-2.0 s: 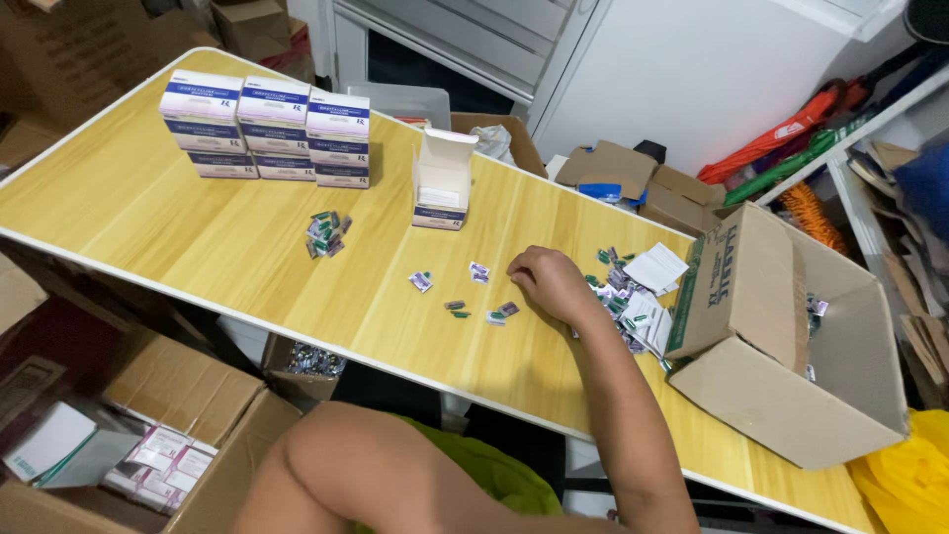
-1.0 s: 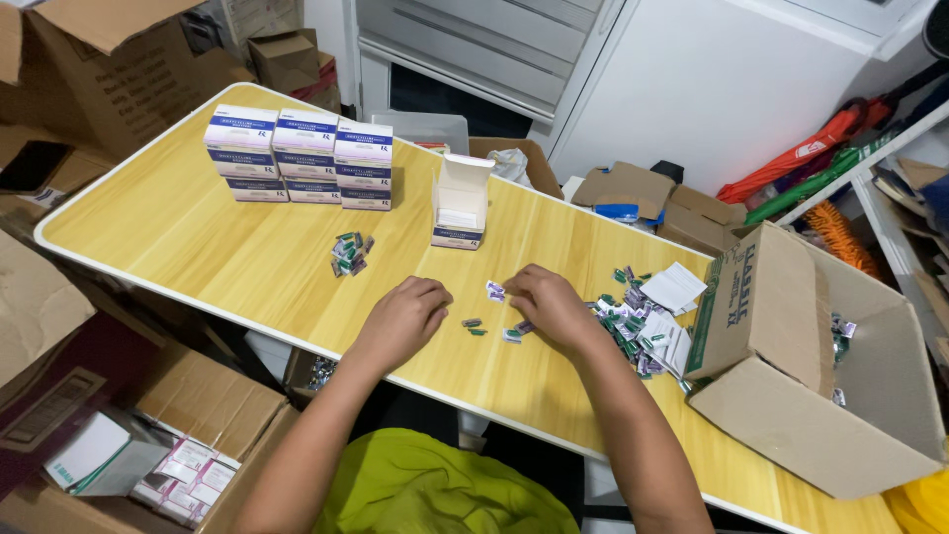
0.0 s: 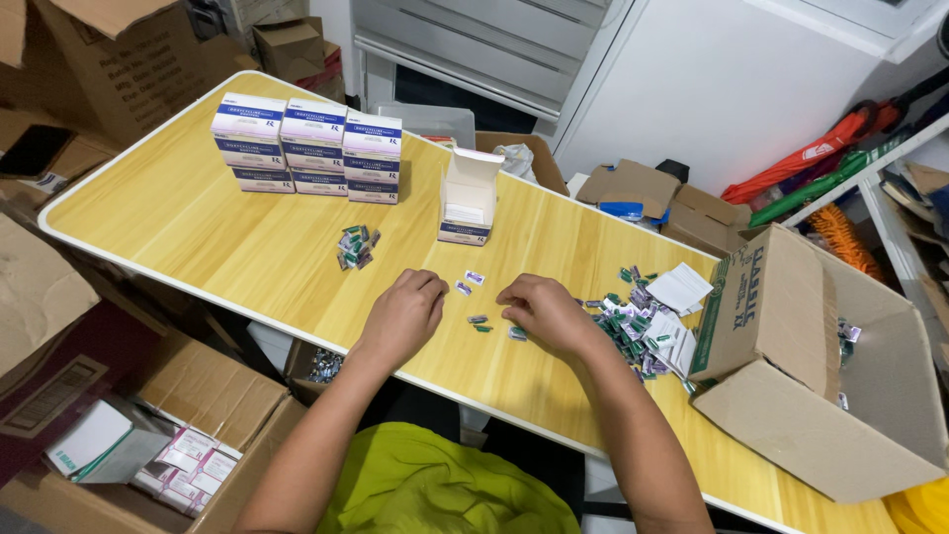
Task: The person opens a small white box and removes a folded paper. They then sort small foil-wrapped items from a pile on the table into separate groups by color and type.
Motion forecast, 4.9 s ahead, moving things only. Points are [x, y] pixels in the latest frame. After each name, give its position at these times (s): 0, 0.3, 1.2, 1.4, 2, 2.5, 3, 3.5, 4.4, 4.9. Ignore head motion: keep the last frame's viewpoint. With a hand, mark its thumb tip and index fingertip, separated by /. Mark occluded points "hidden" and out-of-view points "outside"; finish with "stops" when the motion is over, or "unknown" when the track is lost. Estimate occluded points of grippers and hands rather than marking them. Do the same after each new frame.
purple and white foil packet: [474, 277] [474, 277] [455, 280] stops
green and silver foil packet: [517, 332] [517, 332] [517, 332] [517, 332] [505, 328] [483, 321] [483, 321] [483, 321] [480, 323] [470, 305]
purple and white foil packet: hidden hidden [571, 307] [572, 306] [574, 304] [575, 303] [486, 289] [476, 291] hidden hidden
left hand: [441, 300]/[443, 292] [440, 299]/[441, 292] [438, 302]/[441, 282] [441, 305]/[444, 282] [435, 289]/[440, 265] [438, 287]/[441, 265] [437, 289]/[438, 264] [425, 280]/[426, 259] stops
right hand: [506, 315]/[503, 303] [505, 313]/[503, 301] [463, 278]/[464, 271] [486, 320]/[480, 305] [516, 331]/[522, 316] [595, 310]/[595, 291] [494, 291]/[501, 286] [498, 282]/[495, 276] [483, 329]/[493, 309] [469, 310]/[470, 302]

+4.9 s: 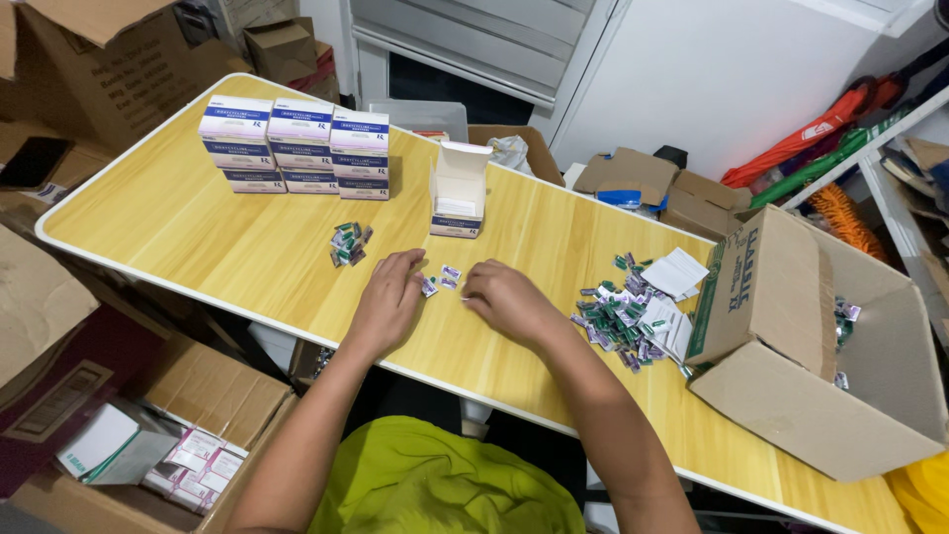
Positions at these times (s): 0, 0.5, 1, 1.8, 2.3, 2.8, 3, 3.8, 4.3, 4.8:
purple and white foil packet: [451, 271] [456, 269] [495, 268] hidden hidden hidden hidden hidden hidden hidden
purple and white foil packet: [448, 282] [455, 275] [495, 279] hidden hidden hidden hidden hidden hidden hidden
green and silver foil packet: [430, 286] [429, 287] [492, 293] hidden hidden hidden hidden hidden hidden hidden
green foil tablet packet: hidden hidden hidden hidden hidden [557, 306] [555, 300] [500, 307] [464, 311] [453, 304]
green foil tablet packet: hidden hidden hidden hidden hidden hidden hidden [551, 301] [531, 298] [506, 304]
left hand: [418, 275]/[418, 254] [422, 277]/[420, 258] [513, 318]/[480, 249] [557, 215]/[545, 208] [548, 271]/[542, 260] [546, 322]/[553, 292] [541, 330]/[556, 308] [518, 331]/[536, 318] [455, 317]/[462, 309] [445, 309]/[454, 299]
right hand: [466, 305]/[467, 297] [463, 275]/[461, 263] [526, 243]/[525, 228] [639, 252]/[640, 242] [587, 283]/[582, 273] [593, 281]/[588, 279] [606, 277]/[600, 273] [566, 283]/[564, 277] [527, 310]/[527, 297] [609, 303]/[603, 289]

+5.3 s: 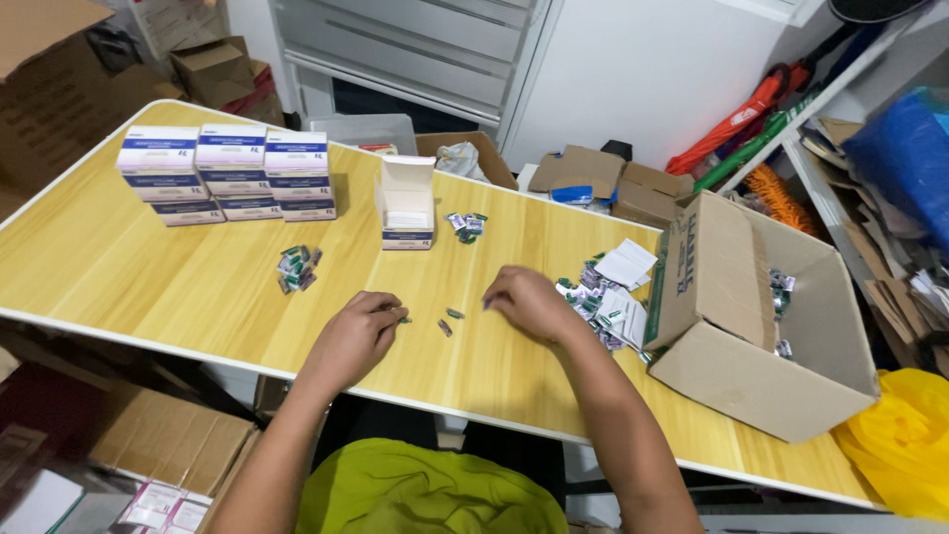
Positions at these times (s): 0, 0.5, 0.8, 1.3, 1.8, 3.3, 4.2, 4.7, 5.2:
green foil tablet packet: [455, 313] [455, 313] [441, 316] [430, 317] stops
green foil tablet packet: [445, 326] [445, 326] [426, 324] [411, 322] stops
green foil tablet packet: hidden [468, 334] [465, 336] [460, 338] [445, 337] stops
purple and green foil packet: hidden [468, 350] [468, 350] [457, 347] [449, 347] stops
purple and green foil packet: hidden hidden [518, 305] [520, 303] [522, 302] [468, 321] [468, 321] hidden hidden
green foil tablet packet: hidden hidden hidden hidden hidden hidden [519, 267] [383, 292] [344, 325]
left hand: [393, 324]/[401, 316] [394, 329]/[399, 316] [394, 332]/[397, 319] [395, 333]/[397, 320] [397, 331]/[400, 318] [397, 332]/[400, 318] [391, 323]/[392, 316] [360, 311]/[360, 308] [356, 313]/[354, 306]
right hand: [494, 306]/[491, 304] [471, 315]/[468, 307] [438, 329]/[438, 313] [466, 344]/[463, 334] [545, 314]/[527, 292] [562, 276]/[558, 269] [529, 272]/[527, 265] [417, 293]/[412, 286] [418, 315]/[414, 303]

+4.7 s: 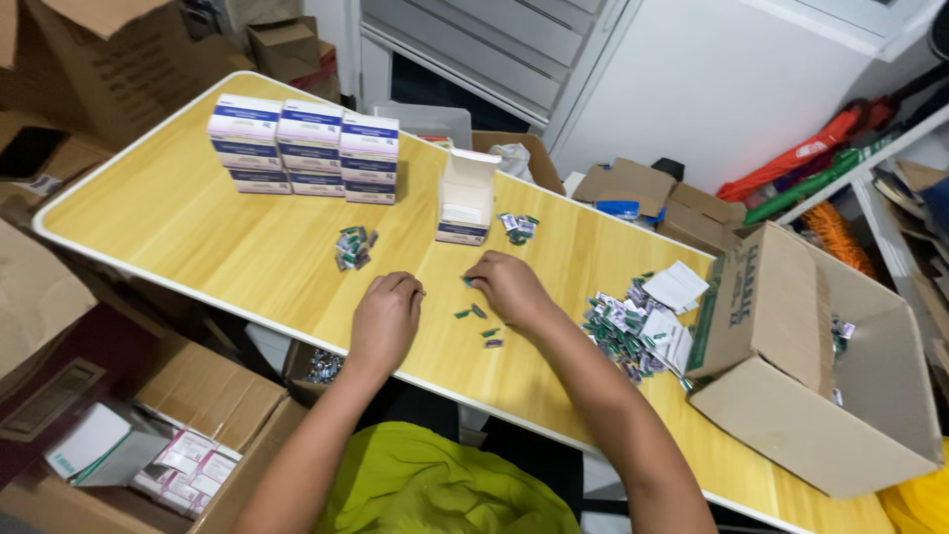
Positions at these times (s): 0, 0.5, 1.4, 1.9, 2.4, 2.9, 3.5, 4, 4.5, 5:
green foil tablet packet: [489, 332] [489, 332] [489, 332] [463, 316] [461, 321] hidden hidden hidden hidden hidden
purple and green foil packet: [492, 343] [492, 343] [492, 343] [473, 326] [492, 322] stops
green foil tablet packet: [469, 279] [433, 306] stops
green foil tablet packet: hidden hidden hidden hidden hidden hidden hidden [550, 316] [522, 319] [500, 327]
purple and green foil packet: hidden hidden hidden hidden hidden hidden hidden [559, 307] [560, 312] [520, 304]
left hand: [418, 294]/[417, 291] [414, 295]/[412, 288] [416, 294]/[414, 287] [421, 294]/[422, 285] [459, 292]/[439, 269] [435, 294]/[436, 286] [493, 299]/[483, 290] [533, 329]/[536, 307] [509, 325]/[512, 321] [498, 333]/[493, 323]
right hand: [473, 284]/[468, 276] [472, 306]/[470, 293] [484, 311]/[483, 301] [477, 315]/[478, 307] [509, 293]/[510, 286] [554, 265]/[554, 258] [621, 297]/[615, 290] [587, 297]/[578, 291] [569, 312]/[562, 306] [583, 310]/[577, 304]

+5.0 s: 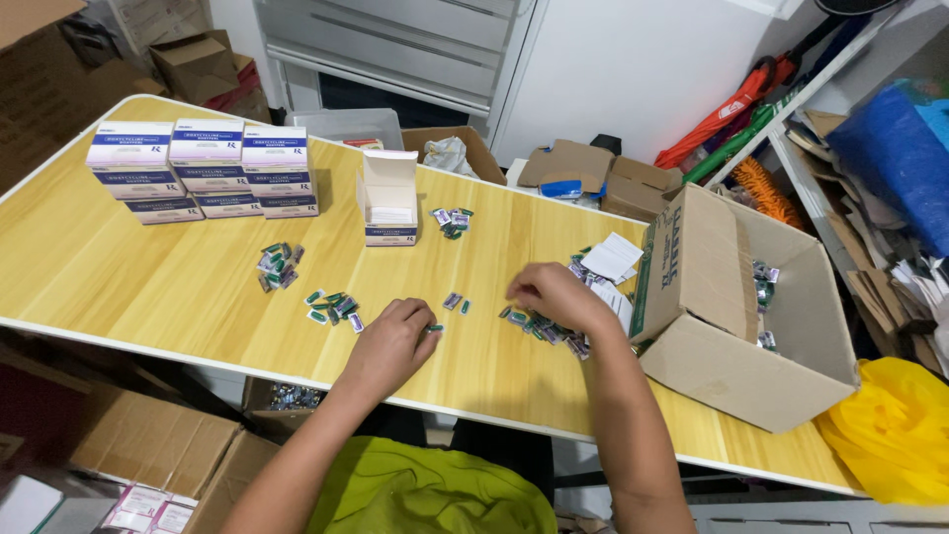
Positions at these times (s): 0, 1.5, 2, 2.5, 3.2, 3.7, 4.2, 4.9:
green foil tablet packet: [434, 328] hidden [419, 313] [411, 315] [429, 333] [430, 339] stops
green foil tablet packet: [464, 306] [464, 306] [464, 306] [456, 310] [452, 313] [451, 316] [448, 312] [443, 306]
green and silver foil packet: [517, 316] [517, 316] [517, 316] [517, 316] [517, 316] [466, 332] stops
green and purple foil packet: hidden [518, 285] [496, 281] [430, 286] [414, 289] stops
left hand: [434, 334]/[428, 325] [441, 341]/[446, 331] [419, 323]/[423, 304] [413, 325]/[409, 287] [430, 345]/[437, 299] [433, 351]/[440, 294] stops
right hand: [517, 299]/[512, 294] [519, 280]/[514, 275] [502, 282]/[499, 279] [445, 291]/[441, 285] [460, 313]/[452, 303] [473, 329]/[470, 320] [431, 295]/[423, 283] [456, 316]/[454, 309]

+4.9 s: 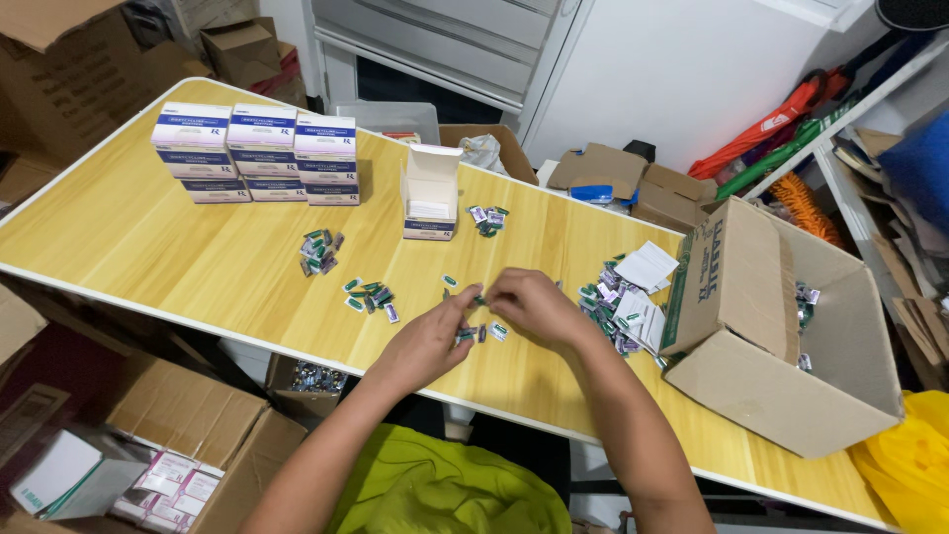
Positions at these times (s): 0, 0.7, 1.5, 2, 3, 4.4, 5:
left hand: [468, 342]/[475, 283] [473, 343]/[474, 277] [443, 304]/[436, 271] [444, 307]/[437, 272] [449, 305]/[444, 274] stops
right hand: [492, 310]/[490, 303] [501, 337]/[497, 311] [478, 278]/[473, 280] [497, 296]/[489, 297] [578, 292]/[568, 281] [503, 326]/[499, 316] [476, 309]/[471, 297]

